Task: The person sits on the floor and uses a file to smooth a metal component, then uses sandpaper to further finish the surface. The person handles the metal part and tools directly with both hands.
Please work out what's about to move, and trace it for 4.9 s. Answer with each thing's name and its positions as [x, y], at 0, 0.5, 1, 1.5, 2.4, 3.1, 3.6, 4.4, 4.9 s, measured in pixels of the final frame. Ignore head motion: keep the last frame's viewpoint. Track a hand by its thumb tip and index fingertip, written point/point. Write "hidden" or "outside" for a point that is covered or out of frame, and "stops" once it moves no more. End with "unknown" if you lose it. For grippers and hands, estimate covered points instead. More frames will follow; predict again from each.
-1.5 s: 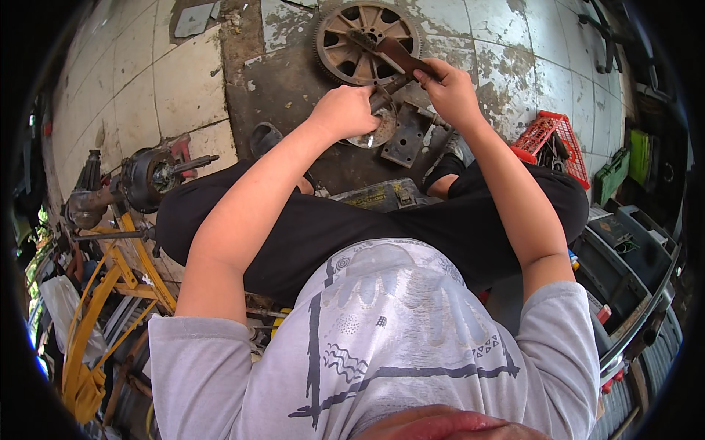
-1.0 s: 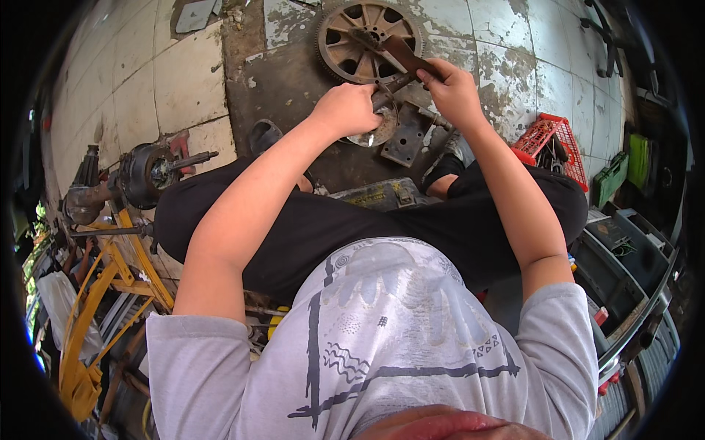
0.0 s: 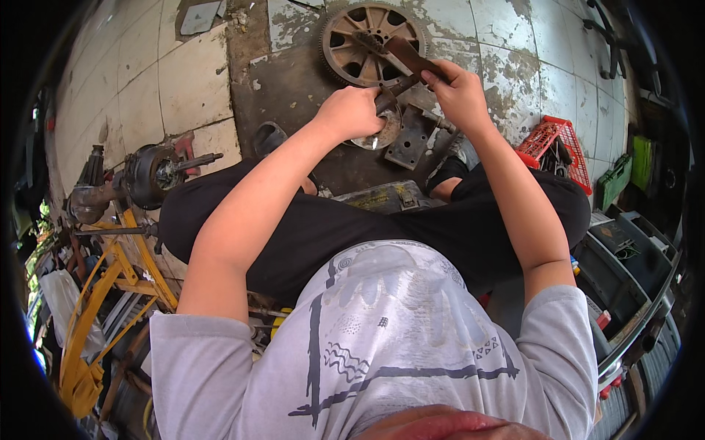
right hand: [421, 73]/[423, 67] [421, 73]/[422, 65] [419, 75]/[421, 66] [419, 75]/[422, 65] [420, 72]/[422, 63] [421, 73]/[423, 68] [419, 71]/[421, 64] [417, 99]/[400, 78] [418, 94]/[397, 78]

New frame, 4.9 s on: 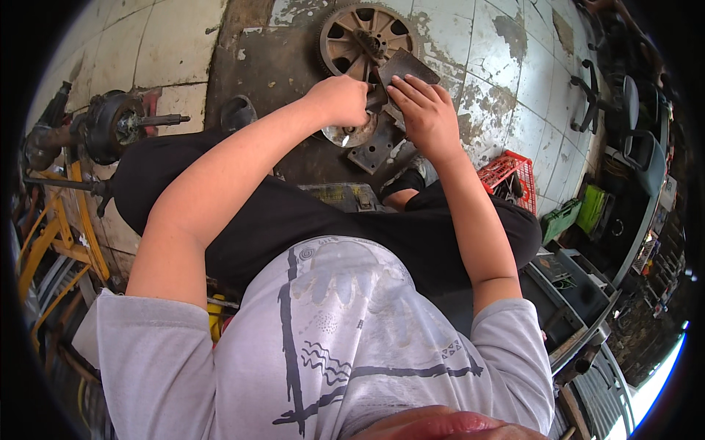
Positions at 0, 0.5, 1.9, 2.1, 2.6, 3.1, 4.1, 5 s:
metal bracket with shaft: [374, 96] [378, 94] [320, 119] [328, 118] [326, 117] [336, 111] [348, 120] [349, 121]
folded sandpaper sheet: [405, 71] [433, 68] [368, 96] [365, 110] [383, 94] [365, 118] [366, 105] [363, 111]
left hand: [361, 117]/[351, 104] [365, 114]/[359, 91] [318, 119]/[315, 116] [325, 118]/[320, 114] [338, 117]/[337, 115] [345, 109]/[349, 108] [326, 129]/[325, 102] [344, 142]/[338, 115]
right hand: [408, 105]/[394, 85] [429, 93]/[418, 75] [380, 108]/[366, 92] [375, 121]/[362, 104] [395, 107]/[384, 90] [369, 132]/[362, 112] [386, 125]/[365, 104] [384, 131]/[362, 111]

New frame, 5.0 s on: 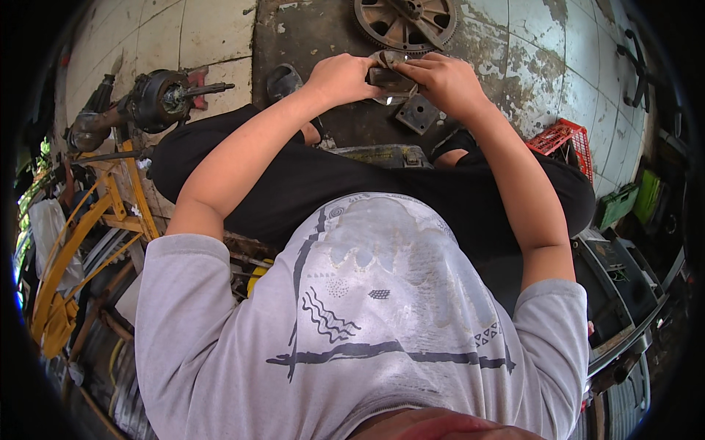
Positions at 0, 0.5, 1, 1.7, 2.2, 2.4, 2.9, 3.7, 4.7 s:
metal bracket with shaft: [388, 75] [383, 71] [383, 73] [385, 76] [384, 72] [392, 70] [387, 73] [382, 69] [379, 52]
folded sandpaper sheet: [399, 63] [399, 57] [409, 60] [404, 64] [408, 61] [420, 59] [419, 66] [409, 64] [443, 32]
left hand: [383, 94]/[377, 71] [384, 87]/[374, 61] [382, 95]/[370, 73] [386, 95]/[379, 74] [379, 80]/[380, 58] [373, 85]/[380, 63] [363, 91]/[374, 68] [361, 88]/[375, 65] [367, 69]/[359, 49]
right hand: [423, 82]/[398, 63] [418, 71]/[395, 56] [420, 83]/[399, 58] [421, 91]/[394, 67] [423, 90]/[398, 62] [431, 85]/[411, 55] [427, 92]/[410, 60] [419, 91]/[399, 64] [462, 47]/[448, 17]

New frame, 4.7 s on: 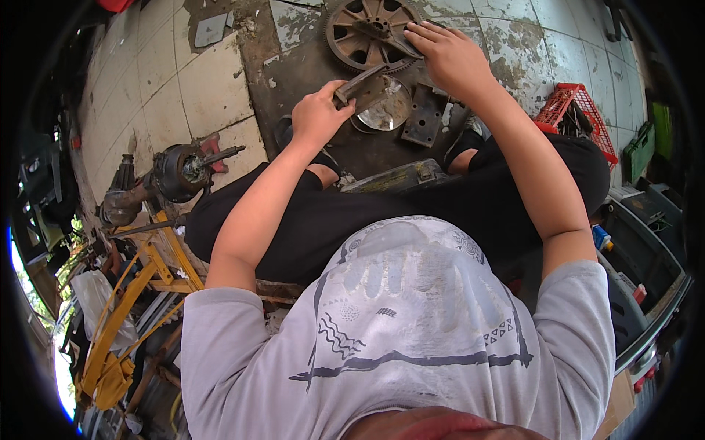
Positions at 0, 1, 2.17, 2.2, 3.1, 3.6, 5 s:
metal bracket with shaft: [361, 82] [370, 111] [378, 90] [372, 91] [369, 89] stops
folded sandpaper sheet: [409, 44] [376, 96] [391, 72] [386, 76] [393, 65] [382, 68] [387, 94]
left hand: [356, 102]/[343, 85] [380, 121]/[357, 103] [363, 103]/[361, 98] [362, 104]/[360, 99] [360, 106]/[358, 89] [361, 103]/[354, 87] [355, 102]/[359, 85]
right hand: [431, 52]/[408, 28] [398, 107]/[371, 90] [399, 97]/[375, 80] [399, 97]/[374, 80] [401, 96]/[378, 75] [394, 93]/[372, 75] [406, 107]/[379, 92]

